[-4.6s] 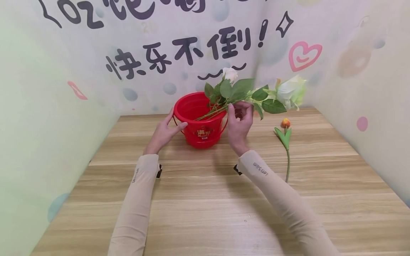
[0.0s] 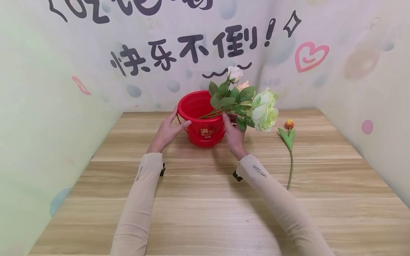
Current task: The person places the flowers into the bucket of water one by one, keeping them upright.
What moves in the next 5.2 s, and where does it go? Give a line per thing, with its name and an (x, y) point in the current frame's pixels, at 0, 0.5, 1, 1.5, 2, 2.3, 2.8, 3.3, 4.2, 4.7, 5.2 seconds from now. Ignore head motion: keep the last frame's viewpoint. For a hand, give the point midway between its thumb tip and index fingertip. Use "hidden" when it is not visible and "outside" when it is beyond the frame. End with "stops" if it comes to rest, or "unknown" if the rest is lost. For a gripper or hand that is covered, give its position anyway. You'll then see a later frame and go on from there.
right hand: (224, 113) (227, 110) (226, 110) (226, 110) (232, 113) (234, 113) (234, 109) (233, 111) (241, 128) (269, 134) (292, 142)

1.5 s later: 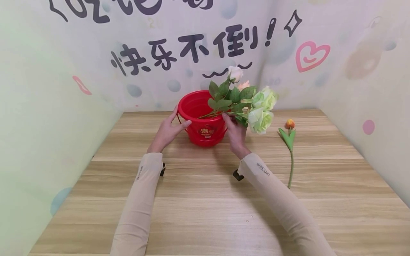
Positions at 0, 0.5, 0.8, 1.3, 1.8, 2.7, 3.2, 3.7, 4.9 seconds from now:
right hand: (226, 110) (232, 112) (234, 112) (234, 109) (234, 110) (242, 128) (269, 134) (292, 143) (289, 151)

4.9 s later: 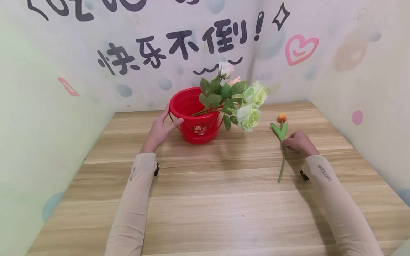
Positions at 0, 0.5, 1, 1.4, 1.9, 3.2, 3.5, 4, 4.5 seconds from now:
orange-yellow tulip: (283, 143) (283, 143) (283, 145) (283, 146) (282, 146) (276, 121) (256, 123) (224, 130) (207, 131)
right hand: (282, 145) (283, 144) (282, 146) (283, 148) (281, 146) (276, 119) (258, 123) (225, 131) (210, 131)

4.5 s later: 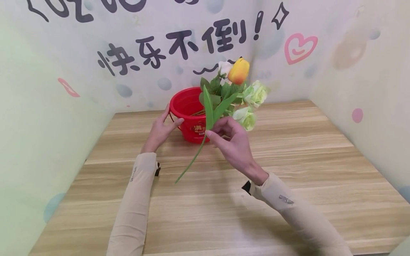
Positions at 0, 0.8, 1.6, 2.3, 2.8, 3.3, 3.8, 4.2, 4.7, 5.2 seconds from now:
orange-yellow tulip: (208, 130) (222, 103) (229, 100) (230, 99) (228, 100) (226, 100) (223, 102) stops
right hand: (210, 131) (223, 104) (232, 96) (232, 98) (228, 101) (225, 102) (222, 104) stops

